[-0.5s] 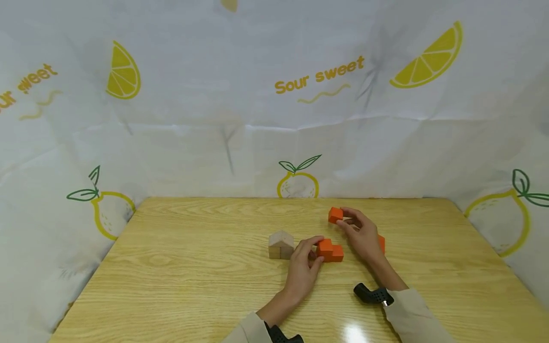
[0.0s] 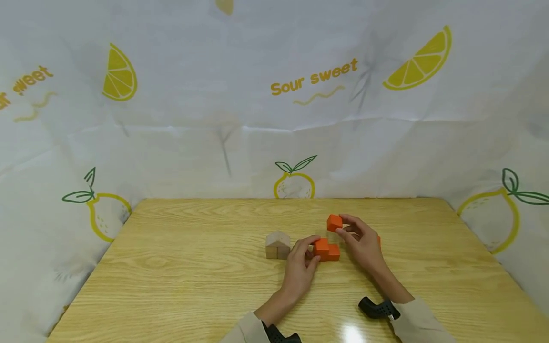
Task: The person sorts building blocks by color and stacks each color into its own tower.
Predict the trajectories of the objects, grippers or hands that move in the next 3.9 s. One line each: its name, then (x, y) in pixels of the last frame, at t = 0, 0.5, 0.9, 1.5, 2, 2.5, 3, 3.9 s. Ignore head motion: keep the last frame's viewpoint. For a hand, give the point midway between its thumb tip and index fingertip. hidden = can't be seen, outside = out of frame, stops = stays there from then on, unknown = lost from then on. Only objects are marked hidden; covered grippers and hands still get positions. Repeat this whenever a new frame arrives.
orange cube block: (335, 223) (335, 234) (335, 242) (335, 245) stops
right hand: (346, 224) (347, 235) (348, 242) (346, 245) (346, 246) (347, 244) (366, 239) (381, 238)

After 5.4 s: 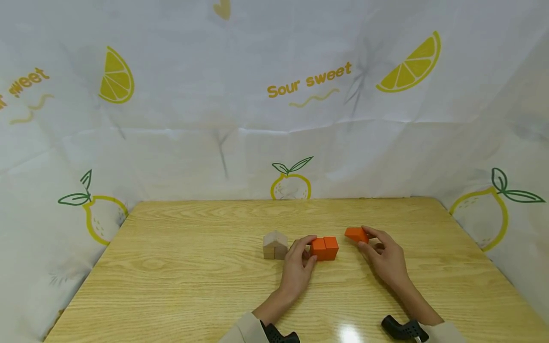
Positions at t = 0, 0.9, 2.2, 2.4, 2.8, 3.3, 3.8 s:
orange triangular block: (357, 234) (340, 233) (325, 240) stops
right hand: (369, 237) (354, 235) (337, 243) stops

